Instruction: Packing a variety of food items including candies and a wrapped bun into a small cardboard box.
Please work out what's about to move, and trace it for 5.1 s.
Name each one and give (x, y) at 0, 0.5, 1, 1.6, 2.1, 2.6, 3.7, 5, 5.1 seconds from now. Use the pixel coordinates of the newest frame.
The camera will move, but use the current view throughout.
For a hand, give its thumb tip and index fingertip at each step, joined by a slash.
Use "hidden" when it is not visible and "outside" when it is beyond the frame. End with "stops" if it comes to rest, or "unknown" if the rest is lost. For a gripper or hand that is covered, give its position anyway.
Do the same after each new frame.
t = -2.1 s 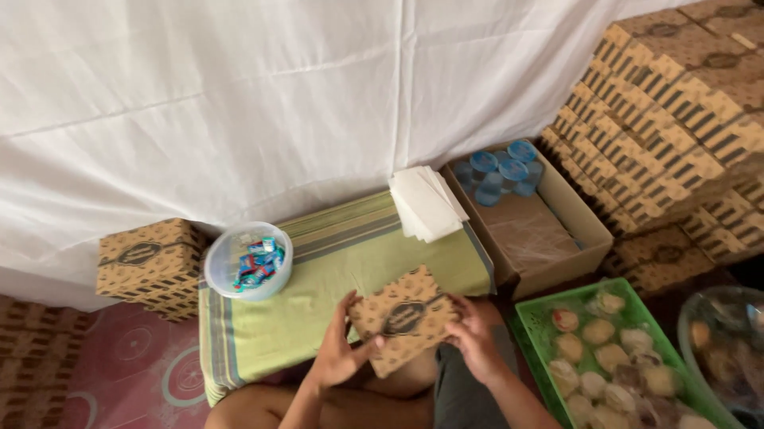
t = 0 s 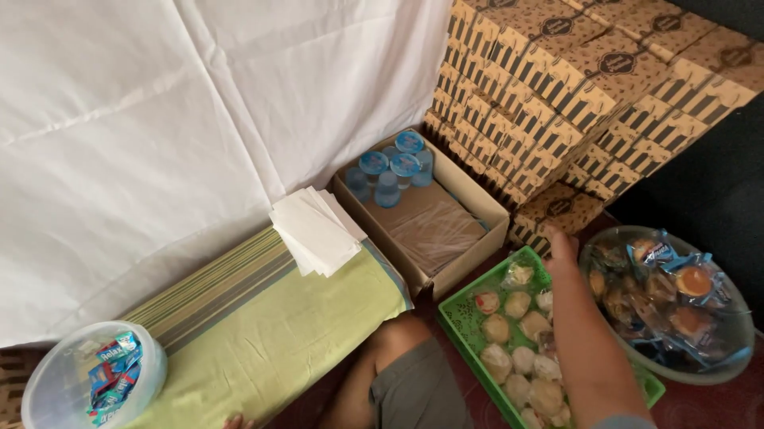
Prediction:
patterned cardboard snack box with hinged lid: (556, 214) (553, 219) (583, 212) (276, 405) (258, 387) (237, 366) (221, 367) stops
right hand: (550, 225)/(554, 230) (571, 197)/(575, 205) (615, 200)/(617, 201) (294, 332)/(296, 341) (257, 316)/(260, 334) (301, 335)/(299, 310) (286, 304)/(283, 279) (318, 255)/(334, 229) (328, 256)/(334, 231)

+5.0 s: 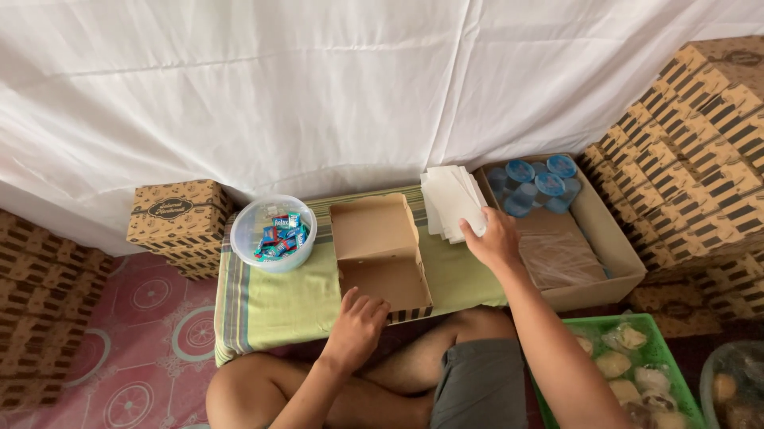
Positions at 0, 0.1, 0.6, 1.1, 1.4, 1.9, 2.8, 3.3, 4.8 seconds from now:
white paper napkin: (454, 200) (454, 200) (454, 200) (453, 201) (458, 200) (396, 300) (377, 356) (382, 354) (397, 375)
left hand: (383, 317)/(386, 304) (385, 321)/(387, 301) (380, 321)/(383, 302) (376, 321)/(381, 307) (378, 320)/(381, 308) (366, 352)/(392, 306) (355, 362)/(395, 338) (366, 359)/(382, 342) (379, 374)/(384, 362)
right hand: (463, 224)/(484, 210) (467, 230)/(481, 213) (469, 230)/(485, 214) (468, 231)/(479, 216) (474, 218)/(486, 210) (424, 336)/(428, 338) (401, 406)/(411, 366) (433, 365)/(430, 353) (410, 391)/(406, 351)

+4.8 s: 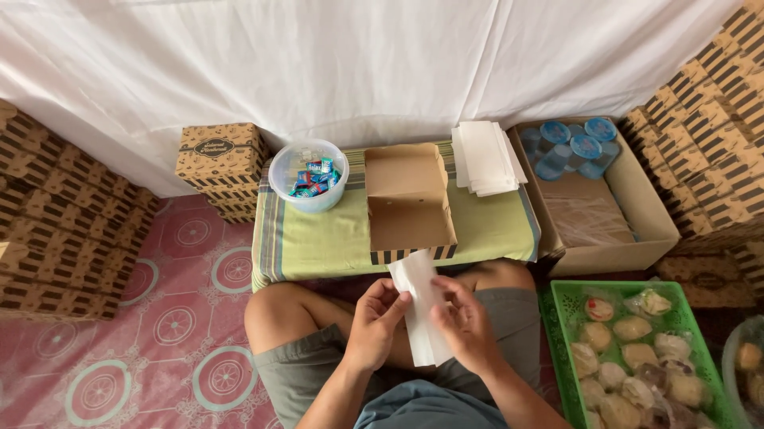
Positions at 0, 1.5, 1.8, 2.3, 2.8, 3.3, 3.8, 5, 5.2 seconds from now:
white paper napkin: (420, 307) (414, 302) (420, 298) (413, 310) (407, 310) (418, 303) (418, 286) (413, 222) (412, 224)
left hand: (405, 298)/(409, 289) (408, 305)/(403, 277) (401, 315)/(402, 287) (396, 307)/(398, 285) (410, 300)/(399, 284) (403, 312)/(395, 280) (396, 298)/(398, 284) (384, 214)/(381, 194) (386, 203)/(387, 184)
right hand: (433, 314)/(430, 282) (441, 294)/(434, 288) (452, 280)/(454, 267) (463, 290)/(439, 278) (435, 314)/(430, 290) (446, 287)/(444, 281) (454, 260)/(453, 262) (405, 193)/(403, 191) (399, 192)/(402, 190)

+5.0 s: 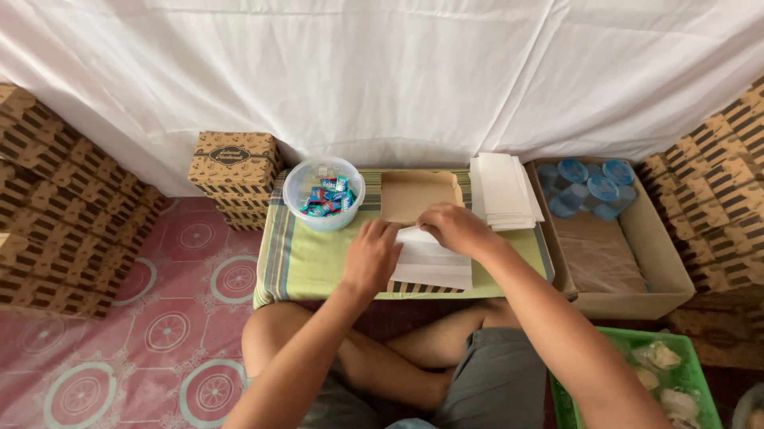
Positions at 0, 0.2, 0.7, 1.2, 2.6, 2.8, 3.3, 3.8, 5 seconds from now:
left hand: (400, 247)/(399, 227) (401, 233)/(404, 214) (398, 224)/(407, 213) (398, 222)/(407, 209) (396, 221)/(403, 210) (394, 225)/(400, 216) (404, 242)/(412, 240) (410, 280)/(413, 251) (406, 277)/(409, 263)
right hand: (423, 228)/(422, 226) (417, 225)/(420, 224) (429, 225)/(428, 215) (433, 228)/(429, 211) (439, 217)/(435, 211) (441, 223)/(434, 211) (407, 317)/(420, 274) (413, 310)/(421, 275) (421, 307)/(429, 283)

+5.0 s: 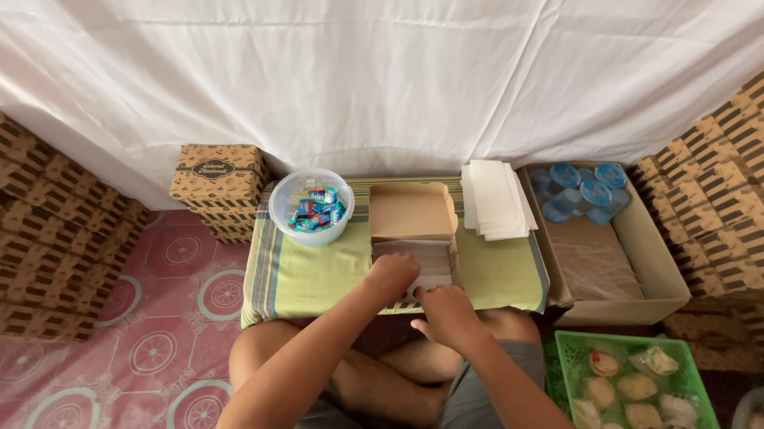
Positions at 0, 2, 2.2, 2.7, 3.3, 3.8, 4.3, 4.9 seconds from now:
clear water cup with blue lid: (562, 205) (603, 211) (631, 219) (499, 274) (391, 264) (389, 275) stops
left hand: (400, 290)/(402, 276) (361, 371)/(341, 356) (363, 367)/(343, 355) (377, 347)/(360, 326) (409, 315)/(370, 241) (406, 318)/(367, 243) (404, 335)/(369, 247) (404, 332)/(370, 250)
right hand: (416, 324)/(423, 298) (621, 214)/(626, 221) (650, 230)/(630, 219) (505, 267)/(488, 255) (383, 267)/(403, 246) (388, 287)/(398, 255) (583, 227)/(587, 217) (577, 259)/(577, 258)

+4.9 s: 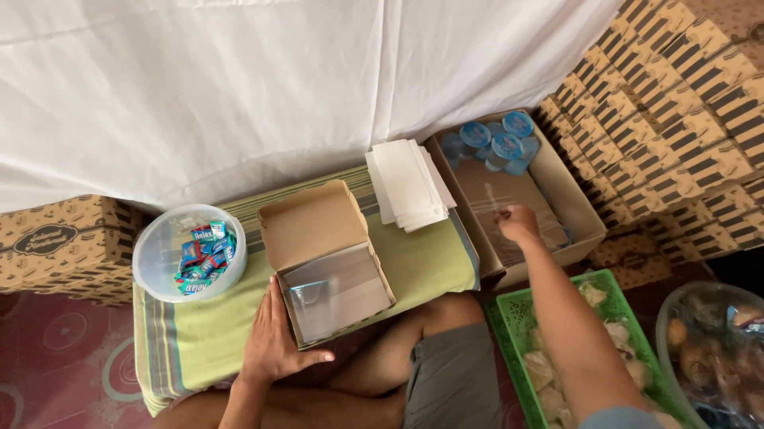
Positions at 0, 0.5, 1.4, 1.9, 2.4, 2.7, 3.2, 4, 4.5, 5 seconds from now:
patterned cardboard snack box with hinged lid: (325, 262) (325, 260) (328, 259) (325, 253) (324, 252) (324, 250) (320, 253) (323, 262) (302, 248) (306, 260)
thin clear plastic straw: (492, 200) (492, 201) (515, 180) (336, 262) (317, 263) (303, 263) (308, 263) hidden hidden hidden
left hand: (335, 360)/(274, 281) (336, 357)/(273, 281) (335, 345)/(280, 279) (328, 347)/(268, 272) (323, 348)/(266, 273) (323, 347)/(267, 273) (323, 348)/(265, 273) (325, 339)/(282, 273) (457, 308)/(439, 306) (319, 345)/(272, 279)
right hand: (498, 219)/(498, 218) (514, 217)/(507, 193) (517, 189)/(512, 182) (369, 254)/(353, 253) (350, 250)/(342, 255) (332, 246)/(305, 244) (342, 250)/(317, 249) (655, 297)/(687, 294) outside outside

